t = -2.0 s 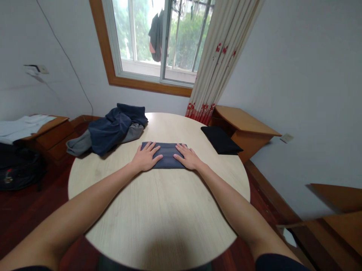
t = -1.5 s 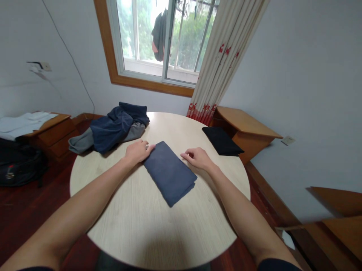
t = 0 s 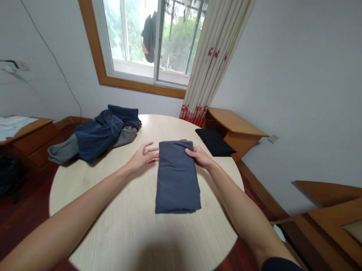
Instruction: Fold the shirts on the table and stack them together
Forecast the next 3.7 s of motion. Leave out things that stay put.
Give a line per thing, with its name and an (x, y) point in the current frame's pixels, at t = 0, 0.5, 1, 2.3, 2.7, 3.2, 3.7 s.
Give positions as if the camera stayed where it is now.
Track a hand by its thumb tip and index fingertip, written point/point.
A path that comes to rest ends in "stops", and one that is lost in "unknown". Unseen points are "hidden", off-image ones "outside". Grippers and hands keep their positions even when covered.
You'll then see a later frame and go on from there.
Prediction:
folded gray-blue shirt: (178, 177) (201, 151) (212, 138) (219, 140) stops
navy collared shirt: (103, 132) (103, 132) (103, 132) (162, 167) (165, 169) (173, 183) (164, 197)
left hand: (158, 152)/(155, 144) (163, 160)/(162, 156) (162, 163)/(163, 163) (173, 179)/(177, 167) (157, 164)/(157, 157) (160, 152)/(161, 163) (159, 162)/(159, 148)

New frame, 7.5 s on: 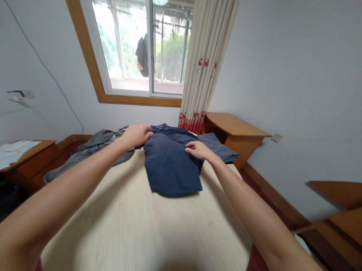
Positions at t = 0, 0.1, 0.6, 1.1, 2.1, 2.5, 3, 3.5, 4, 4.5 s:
navy collared shirt: (173, 158) (174, 157) (166, 163) (163, 163) (168, 171) (168, 184) (170, 181) (168, 206) (169, 205) (166, 196)
right hand: (185, 150)/(185, 148) (187, 161)/(185, 160) (204, 167)/(202, 166) (186, 165)/(191, 168) (252, 151)/(250, 152) (210, 152)/(209, 151) (174, 173)/(175, 164) (179, 194)/(180, 180) (166, 163)/(167, 156) (178, 158)/(182, 153)

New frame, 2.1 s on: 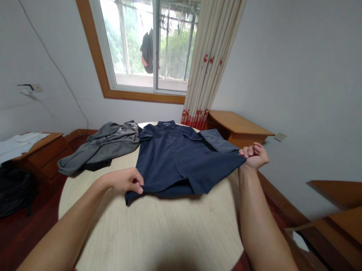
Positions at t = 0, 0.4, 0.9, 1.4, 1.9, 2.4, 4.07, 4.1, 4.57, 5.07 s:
navy collared shirt: (173, 160) (172, 171) (173, 171) (171, 193) (172, 194) (169, 186) (170, 190) (170, 190) (173, 189) (172, 187)
left hand: (145, 194)/(135, 195) (154, 182)/(152, 185) (157, 171)/(155, 158) (157, 194)/(154, 176) (168, 155)/(164, 148) (153, 146)/(152, 144) (137, 137)/(124, 139) (137, 137)/(124, 139) (131, 152)/(130, 150) (119, 133)/(117, 130)
right hand: (255, 143)/(253, 145) (213, 143)/(212, 143) (178, 164)/(178, 156) (182, 182)/(182, 171) (170, 155)/(171, 148) (181, 151)/(185, 146) (197, 150)/(199, 145) (198, 151)/(200, 145) (209, 145)/(208, 137) (216, 141)/(219, 135)

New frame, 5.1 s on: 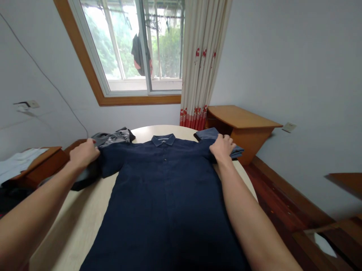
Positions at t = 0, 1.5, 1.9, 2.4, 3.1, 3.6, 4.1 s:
left hand: (104, 146)/(103, 142) (152, 166)/(151, 158) (143, 168)/(141, 160) (142, 168)/(141, 159) (144, 170)/(143, 160) (119, 152)/(117, 149) (104, 155)/(102, 156)
right hand: (213, 143)/(216, 136) (170, 160)/(173, 154) (177, 162)/(179, 154) (178, 163)/(178, 155) (182, 163)/(179, 156) stops

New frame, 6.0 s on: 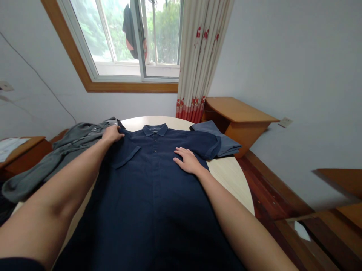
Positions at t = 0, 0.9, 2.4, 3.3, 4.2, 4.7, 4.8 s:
navy collared shirt: (154, 196) (156, 196) (157, 191) (157, 191) (159, 184) (158, 193) (157, 200)
left hand: (125, 134)/(120, 127) (135, 145)/(132, 140) (146, 157)/(148, 151) (135, 151)/(131, 145) (137, 140)/(132, 134) (131, 156)/(129, 148) (123, 167)/(120, 156)
right hand: (174, 159)/(173, 152) (174, 159)/(173, 152) (174, 143)/(180, 138) (170, 142)/(176, 137) (171, 137)/(177, 133) (166, 149)/(166, 144) (164, 159)/(163, 153)

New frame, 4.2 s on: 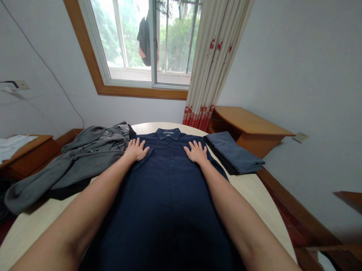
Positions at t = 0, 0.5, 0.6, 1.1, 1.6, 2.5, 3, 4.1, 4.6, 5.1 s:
navy collared shirt: (170, 197) (171, 210) (171, 219) (167, 219) (171, 217) (191, 230) (184, 207) (176, 192) (175, 202) (176, 204)
left hand: (149, 147)/(143, 140) (143, 165)/(140, 155) (135, 177)/(131, 165) (113, 212)/(109, 195) unknown
right hand: (185, 146)/(190, 142) (181, 160)/(180, 154) (179, 172)/(178, 164) (178, 193)/(177, 184) (183, 189)/(181, 183) (170, 204)/(167, 195) (166, 210)/(164, 193) (158, 222)/(159, 188) (177, 181)/(177, 177) (187, 185)/(186, 175)

